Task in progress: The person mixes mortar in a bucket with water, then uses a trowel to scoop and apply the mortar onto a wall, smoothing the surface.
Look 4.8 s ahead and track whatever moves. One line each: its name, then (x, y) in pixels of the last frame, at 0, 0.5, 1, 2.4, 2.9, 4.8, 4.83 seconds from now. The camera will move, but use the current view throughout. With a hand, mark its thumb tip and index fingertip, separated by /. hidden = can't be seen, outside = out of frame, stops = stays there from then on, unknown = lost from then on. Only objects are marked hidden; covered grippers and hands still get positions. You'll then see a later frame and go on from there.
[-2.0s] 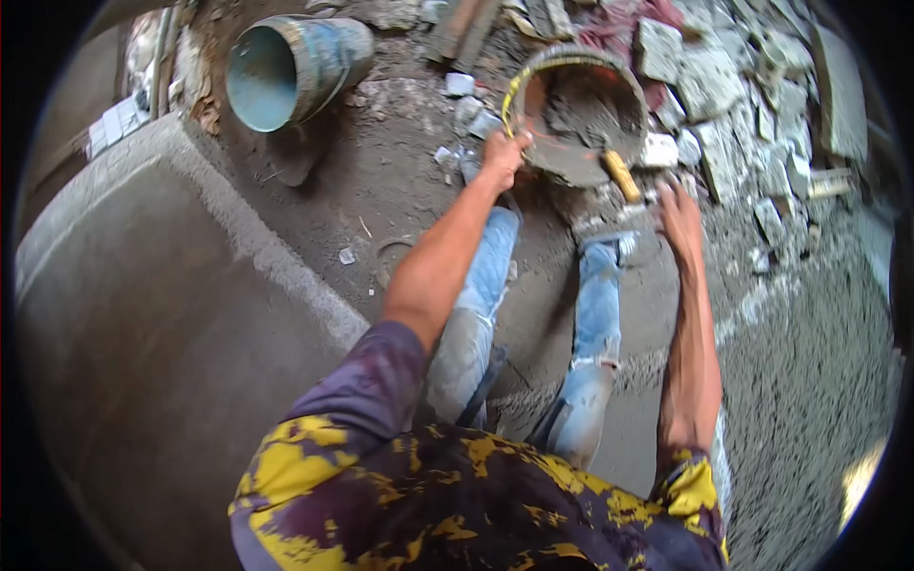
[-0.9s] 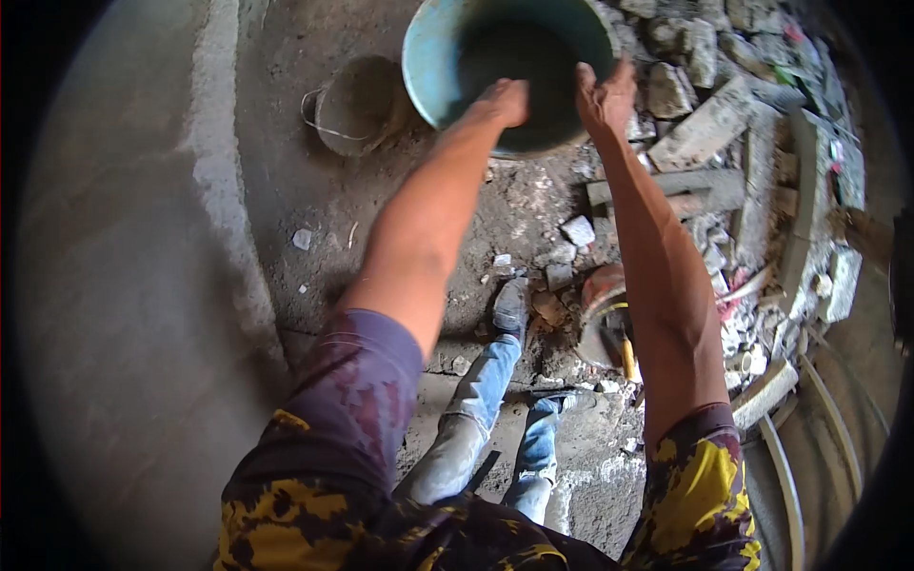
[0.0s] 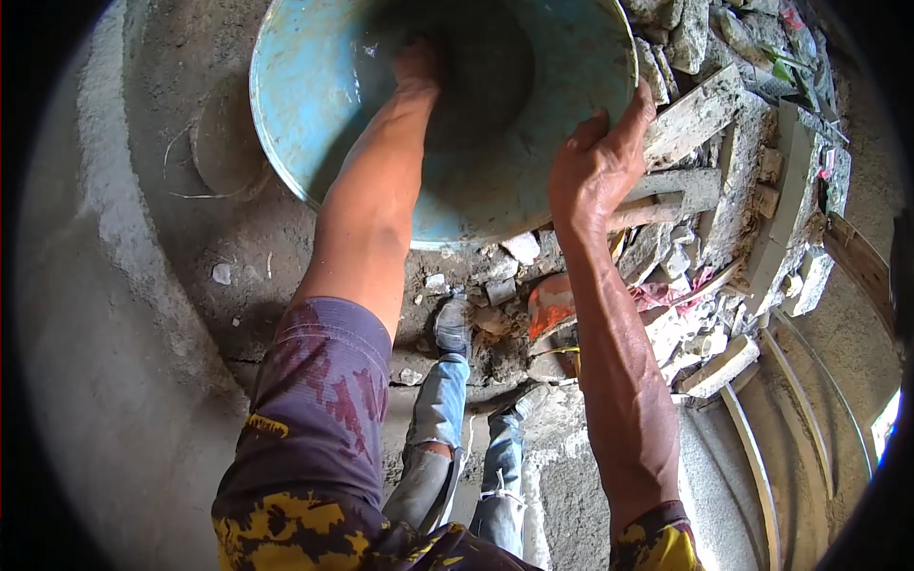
orange mortar bucket with yellow handle: (553, 325) (553, 325) (553, 325) (553, 325) (553, 325) (565, 471) (574, 475)
trowel with yellow wooden handle: (583, 360) (583, 360) (583, 360) (583, 360) (580, 351) (576, 475) (587, 475)
small translucent plastic cup: hidden (448, 64) (559, 402) (600, 440) (493, 202) hidden hidden
left hand: (436, 42)/(426, 41) (448, 104)/(446, 105) (534, 431)/(539, 429) (606, 441)/(605, 432) (490, 222)/(463, 214) (538, 515)/(537, 495) (543, 520)/(542, 504)
right hand: (605, 122)/(635, 86) (596, 122)/(635, 83) (573, 345)/(559, 341) (610, 379)/(611, 369) (591, 383)/(590, 377) (578, 506)/(581, 494) (584, 506)/(585, 497)

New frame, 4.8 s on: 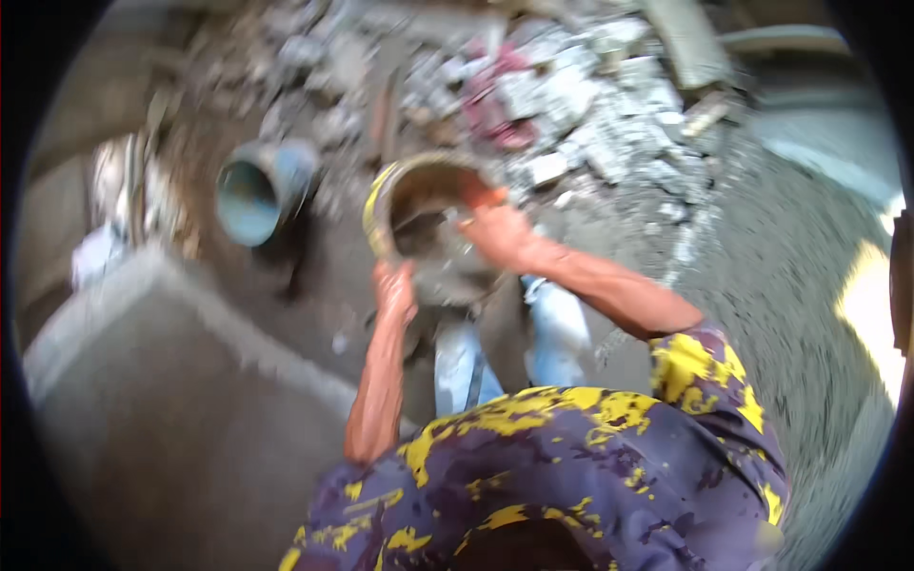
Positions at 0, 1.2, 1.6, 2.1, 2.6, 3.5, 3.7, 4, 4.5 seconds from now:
orange mortar bucket with yellow handle: (436, 228) (546, 236) (465, 225) (507, 227) (598, 317) (608, 349) (588, 347) (592, 329) (579, 348)
trowel with yellow wooden handle: (451, 218) (507, 230) (491, 205) (560, 161) (550, 317) (596, 335) (613, 301) (567, 310) (560, 307)
left hand: (402, 271)/(393, 261) (449, 266)/(454, 199) (384, 245)/(389, 183) (422, 247)/(420, 203) (525, 333)/(524, 302) (541, 365)/(540, 353) (524, 365)/(526, 342) (528, 357)/(527, 323) (518, 369)/(525, 335)
right hand: (470, 241)/(464, 233) (529, 282)/(530, 273) (487, 257)/(487, 245) (561, 216)/(567, 209) (569, 355)/(562, 353) (615, 374)/(609, 353) (619, 359)/(617, 337) (591, 369)/(587, 345) (588, 358)/(577, 333)

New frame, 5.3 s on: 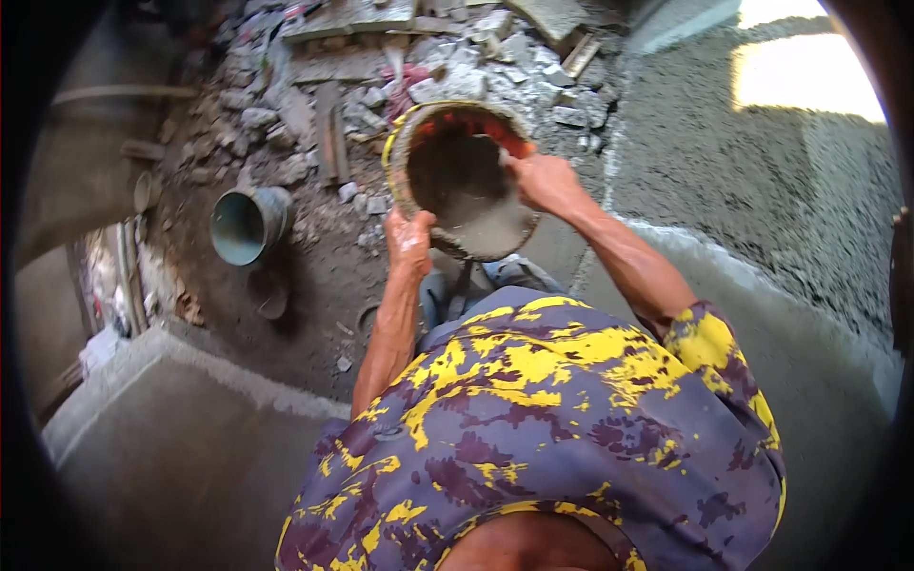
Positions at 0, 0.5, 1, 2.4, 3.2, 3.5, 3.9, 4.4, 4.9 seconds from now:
orange mortar bucket with yellow handle: (463, 180) (469, 175) (469, 180) (463, 173) (355, 182) (394, 166) (513, 190) (439, 140) (344, 155)
trowel with yellow wooden handle: (503, 158) (501, 177) (502, 161) (466, 192) (720, 220) (835, 246) (557, 178) (465, 189) (381, 175)
left hand: (432, 217)/(427, 200) (439, 211)/(434, 186) (436, 215)/(425, 180) (419, 203)/(420, 182) (314, 211)/(308, 192) (348, 194)/(338, 179) (465, 186)/(465, 141) (383, 161)/(388, 139) (288, 197)/(286, 172)
right hand: (514, 183)/(512, 178) (513, 185)/(501, 176) (512, 178)/(516, 177) (489, 220)/(494, 205) (717, 291)/(708, 288) (823, 301)/(822, 301) (559, 197)/(565, 195) (464, 204)/(476, 196) (410, 202)/(424, 194)

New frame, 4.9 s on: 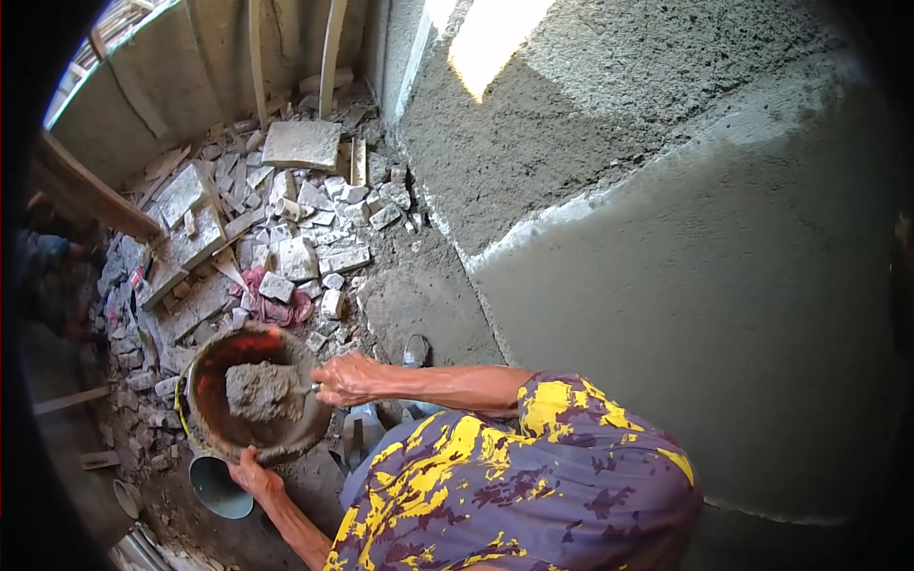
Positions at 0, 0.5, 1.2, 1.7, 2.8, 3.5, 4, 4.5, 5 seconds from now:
orange mortar bucket with yellow handle: (258, 393) (307, 341) (384, 297) (299, 329) (340, 302) (260, 340) (243, 324) (301, 234) (344, 228)
trowel with yellow wooden handle: (293, 390) (690, 177) (407, 310) (337, 333) (391, 269) (286, 355) (342, 245) (431, 119) (367, 248)
left hand: (249, 450)/(232, 433) (283, 386)/(268, 372) (354, 319)/(349, 282) (279, 376)/(266, 370) (302, 330)/(289, 298) (241, 388)/(226, 369) (233, 371)/(216, 359) (270, 271)/(256, 260) (318, 249)/(308, 216)
right hand: (325, 393)/(329, 379) (686, 214)/(677, 209) (414, 317)/(417, 313) (362, 347)/(360, 332) (405, 293)/(408, 290) (311, 365)/(314, 352) (403, 167)/(391, 168) (464, 139)/(467, 127) (375, 251)/(378, 248)

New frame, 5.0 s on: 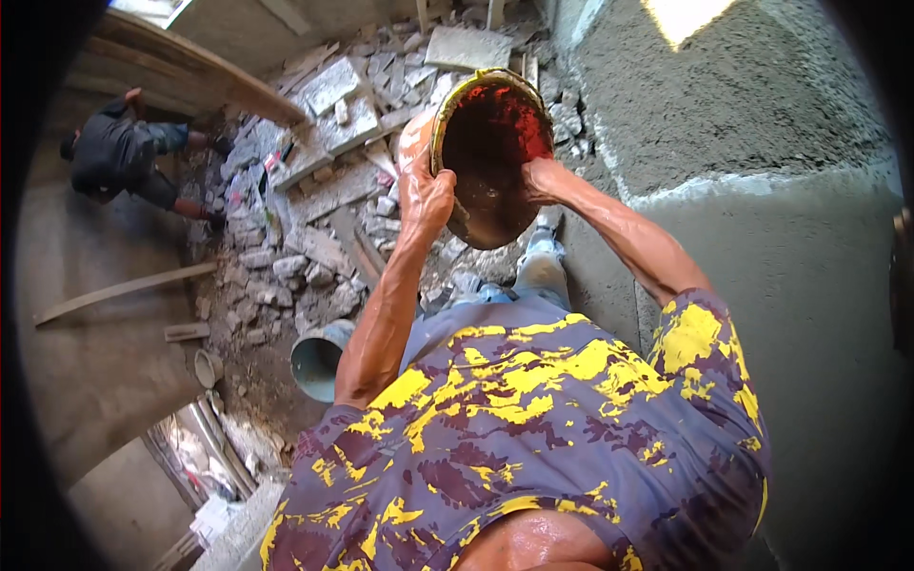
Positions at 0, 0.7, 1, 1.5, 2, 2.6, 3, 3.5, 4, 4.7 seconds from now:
orange mortar bucket with yellow handle: (483, 157) (378, 188) (390, 171) (473, 128) (482, 149) (403, 138) (407, 132) (406, 125) (394, 146) (306, 186)
trowel with yellow wooden handle: (514, 180) (410, 193) outside (545, 111) (497, 184) (440, 144) outside (465, 110) (411, 183) (355, 129)
left hand: (447, 177)/(441, 137) (347, 247)/(333, 233) (359, 226)/(346, 212) (419, 161)/(415, 143) (440, 163)/(442, 132) (373, 188)/(360, 170) (375, 177)/(360, 160) (369, 162)/(368, 141) (351, 174)/(352, 138) (284, 236)/(276, 221)
right hand: (522, 185)/(526, 181) (457, 195)/(454, 185) outside (566, 133)/(568, 123) (506, 193)/(510, 186) (476, 156)/(477, 142) outside (488, 121)/(495, 113) (428, 195)/(434, 182) (410, 120)/(412, 117)

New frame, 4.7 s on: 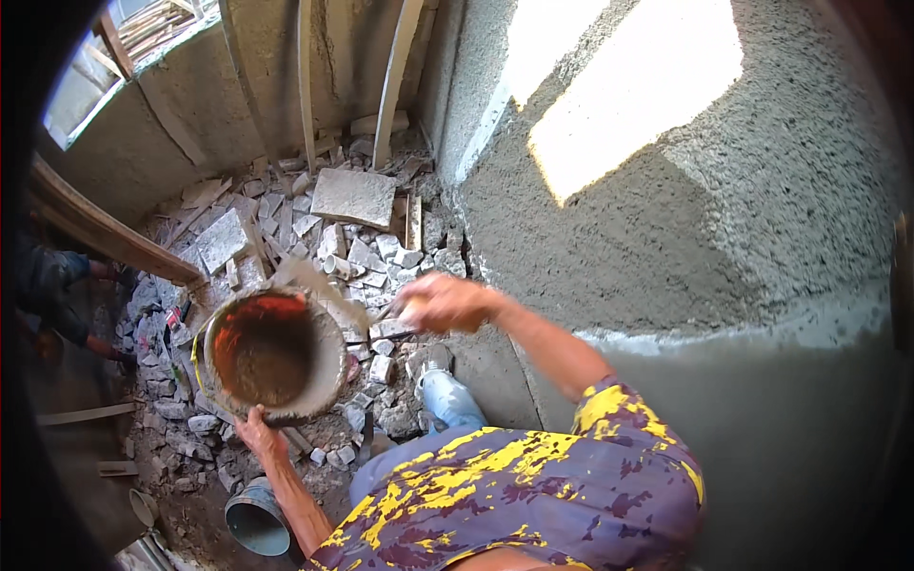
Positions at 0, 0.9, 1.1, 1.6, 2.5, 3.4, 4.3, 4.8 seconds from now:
orange mortar bucket with yellow handle: (271, 355) (390, 291) (372, 306) (359, 349) (274, 376) (423, 328) (403, 328) (367, 340)
trowel with yellow wooden handle: (357, 314) (390, 283) (386, 267) (475, 238) (655, 189) hidden hidden (381, 369)
left hand: (260, 407)/(244, 391) (348, 325)/(346, 308) (337, 334)/(331, 303) (316, 384)/(306, 348) (260, 426)/(242, 408) (371, 350)/(372, 333) (351, 365)/(343, 325) (324, 381)/(313, 363)
right hand: (414, 310)/(404, 303) (405, 305)/(408, 296) (401, 291)/(407, 289) (363, 384)/(364, 378) (645, 235)/(635, 228) (432, 327)/(437, 312) (429, 335)/(429, 333) (395, 399)/(400, 376)

